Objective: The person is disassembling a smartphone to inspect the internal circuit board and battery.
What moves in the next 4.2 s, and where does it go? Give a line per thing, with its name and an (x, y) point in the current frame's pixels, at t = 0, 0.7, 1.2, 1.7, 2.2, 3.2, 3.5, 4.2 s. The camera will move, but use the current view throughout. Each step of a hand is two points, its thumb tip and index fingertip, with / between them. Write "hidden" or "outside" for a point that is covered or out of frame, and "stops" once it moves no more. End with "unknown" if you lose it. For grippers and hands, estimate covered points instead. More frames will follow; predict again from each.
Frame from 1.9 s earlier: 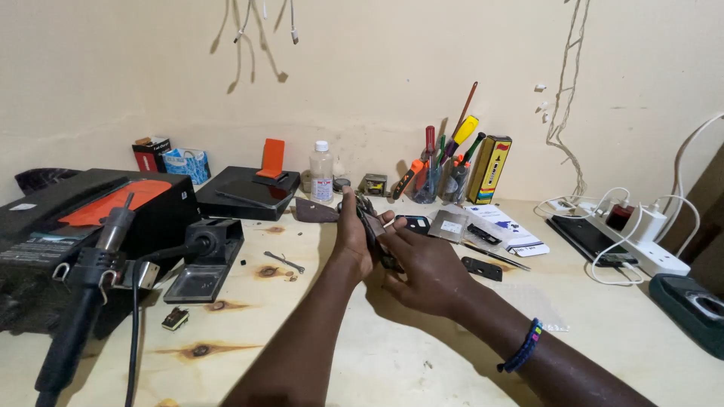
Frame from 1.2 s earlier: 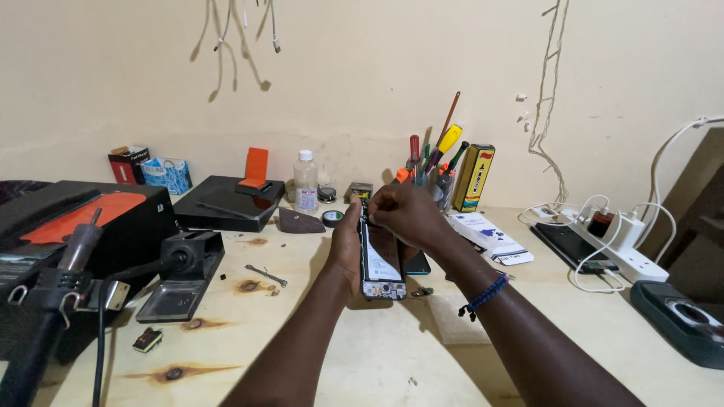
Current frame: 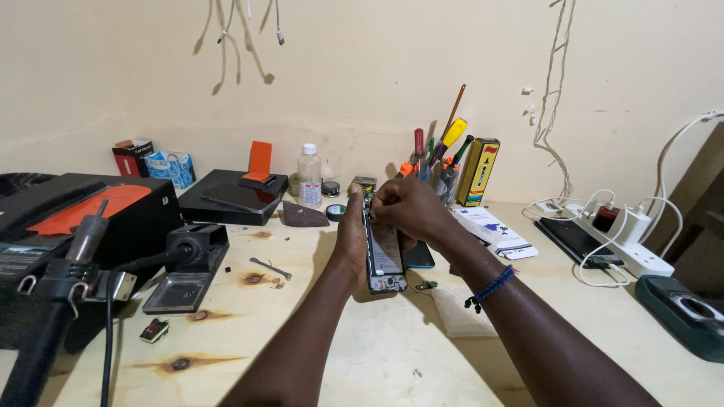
opened smartphone chassis: (385, 243) (384, 244) (383, 242) (382, 244) (383, 245) (365, 235) (366, 234) (359, 234)
phone battery with white label: (386, 249) (387, 250) (385, 247) (384, 248) (385, 250) (368, 237) (370, 233) (371, 232)
left hand: (352, 185)/(399, 200) (354, 186)/(403, 203) (352, 186)/(402, 205) (355, 184)/(399, 204) (358, 189)/(402, 208) (334, 188)/(375, 197) (341, 187)/(374, 200) (332, 191)/(379, 209)
right hand: (367, 215)/(374, 211) (371, 221)/(378, 216) (381, 214)/(377, 216) (366, 224)/(374, 218) (382, 224)/(377, 217) (379, 259)/(377, 248) (371, 265)/(368, 250) (373, 255)/(360, 239)

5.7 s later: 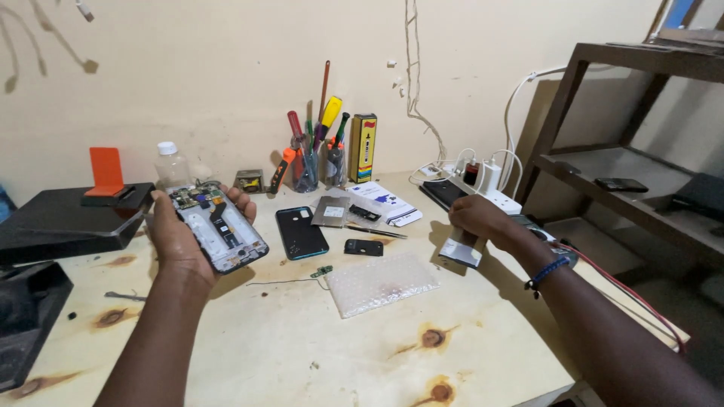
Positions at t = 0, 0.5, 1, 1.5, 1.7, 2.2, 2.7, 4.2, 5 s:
opened smartphone chassis: (217, 226) (212, 226) (222, 229) (243, 230) (223, 228) (209, 225) (201, 225) (252, 253) (282, 228)
phone battery with white label: (463, 248) (468, 262) (463, 265) stops
bubble wrap pouch: (380, 283) (380, 283) (380, 283) (380, 283) (380, 283) (363, 289) (248, 224) (271, 273) (314, 272)
left hand: (160, 194)/(226, 184) (147, 193)/(220, 179) (165, 194)/(230, 185) (189, 196)/(249, 190) (157, 203)/(224, 191) (138, 201)/(209, 187) (137, 199)/(194, 183) (238, 220)/(226, 226) (278, 218)/(274, 223)
right hand: (453, 220)/(450, 223) (460, 233)/(459, 239) (426, 226)/(426, 229) (322, 201)/(317, 201) (387, 218)/(374, 216) (396, 271)/(390, 257) (285, 229)/(287, 211) (265, 239)/(261, 242) (273, 268)/(300, 228)

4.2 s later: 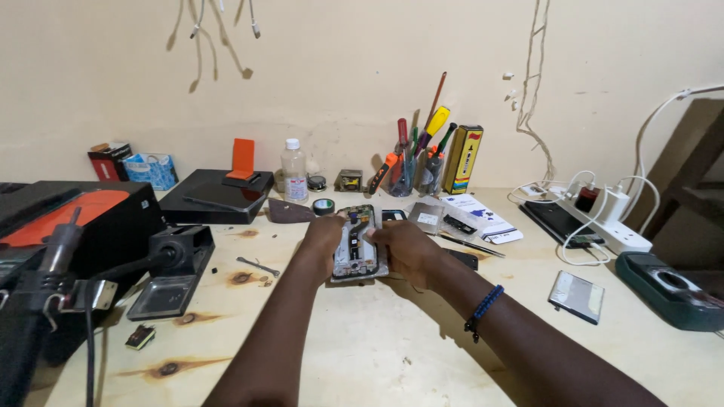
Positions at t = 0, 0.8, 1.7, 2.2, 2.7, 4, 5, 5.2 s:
opened smartphone chassis: (356, 242) (388, 222) (483, 204) (495, 201) (497, 207) (517, 213) stops
phone battery with white label: (577, 296) (577, 296) (577, 296) (577, 296) (577, 296) (553, 289) (495, 251) (421, 204)
bubble wrap pouch: (377, 262) (411, 269) (498, 231) (512, 230) stops
flat white package with blue print: (483, 218) (483, 218) (483, 218) (477, 201) (518, 234) (532, 241) stops
left hand: (343, 211)/(329, 215) (377, 214)/(370, 218) (373, 217)/(376, 223) (374, 216)/(377, 221) (367, 212)/(370, 216) (351, 211)/(354, 210) (353, 221)/(361, 228) (375, 207)/(388, 240)
right hand: (364, 232)/(359, 234) (368, 259)/(394, 226) (468, 217)/(481, 199) (486, 220)/(493, 197) (479, 219)/(500, 207) (524, 274)/(538, 268) (490, 250)/(485, 238) (418, 213)/(433, 208)

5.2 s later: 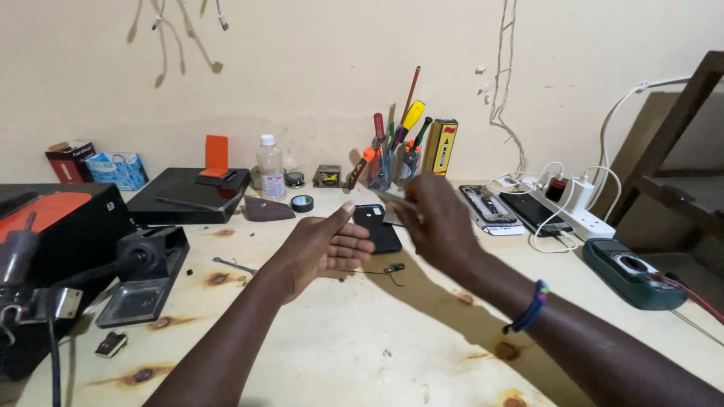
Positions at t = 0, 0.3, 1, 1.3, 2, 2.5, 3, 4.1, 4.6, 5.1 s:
phone battery with white label: (395, 200) (345, 234) (357, 256) (355, 256) (367, 252) (367, 252) (367, 257) (366, 263) stops
left hand: (351, 204)/(366, 235) (343, 214)/(350, 219) (356, 230)/(362, 233) (355, 233)/(363, 234) (371, 237)/(383, 231) (371, 239)/(383, 224) (373, 243)/(383, 228) (374, 243)/(385, 242) (369, 244)/(381, 242) (368, 244)/(379, 246)
right hand: (394, 208)/(409, 203) (340, 281)/(339, 261) (378, 229)/(373, 226) (384, 230)/(373, 230) (380, 228)/(377, 220) (384, 228)/(379, 221) (384, 229)/(377, 223) (384, 231)/(376, 228) stops

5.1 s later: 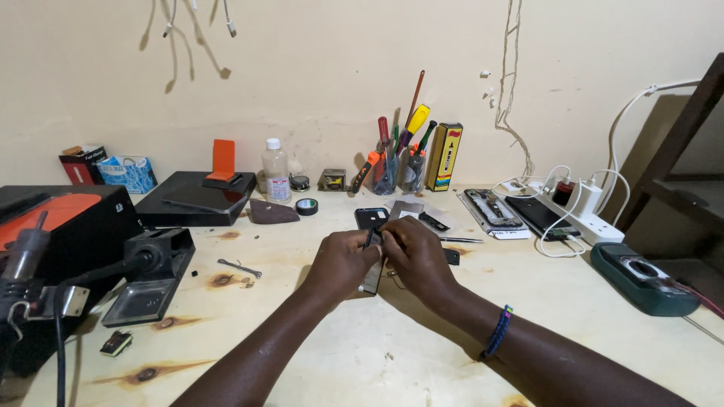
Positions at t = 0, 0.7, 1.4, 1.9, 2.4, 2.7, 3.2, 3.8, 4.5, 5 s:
left hand: (374, 244)/(385, 246) (376, 240)/(387, 246) (383, 249)/(392, 239) (385, 249)/(392, 235) (389, 251)/(393, 238) (381, 244)/(387, 232) (391, 252)/(398, 248) (365, 250)/(376, 246) (371, 243)/(377, 248) (368, 244)/(375, 242)

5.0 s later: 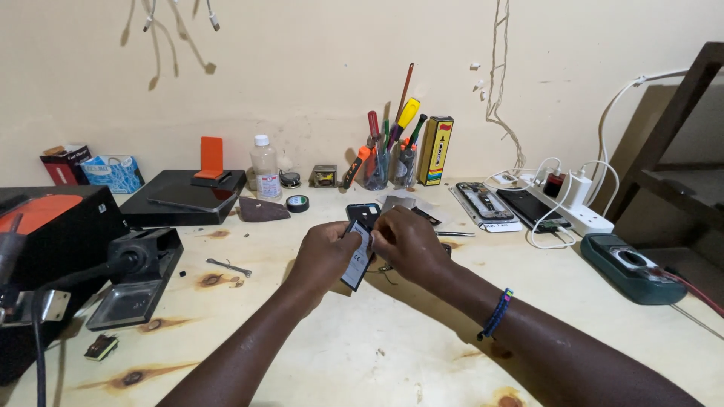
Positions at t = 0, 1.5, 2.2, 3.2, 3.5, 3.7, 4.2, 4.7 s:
phone battery with white label: (356, 257) (344, 253) (344, 256) (347, 244) (351, 244) (352, 244) (354, 242) (347, 238)
metal tweezers: (456, 233) (456, 233) (456, 233) (456, 233) (456, 233) (456, 233) (456, 233) (431, 214)
left hand: (359, 241)/(367, 238) (362, 241)/(365, 239) (365, 239)/(366, 239) (359, 245)/(362, 221) (363, 249)/(368, 219) (365, 249)/(371, 219) (359, 250)/(363, 215) (355, 243)/(353, 205)
right hand: (371, 235)/(376, 235) (369, 242)/(378, 244) (374, 237)/(372, 221) (371, 223)/(376, 219) (379, 224)/(377, 217) (380, 224)/(379, 216) (433, 204)/(430, 204) (452, 223)/(454, 217)

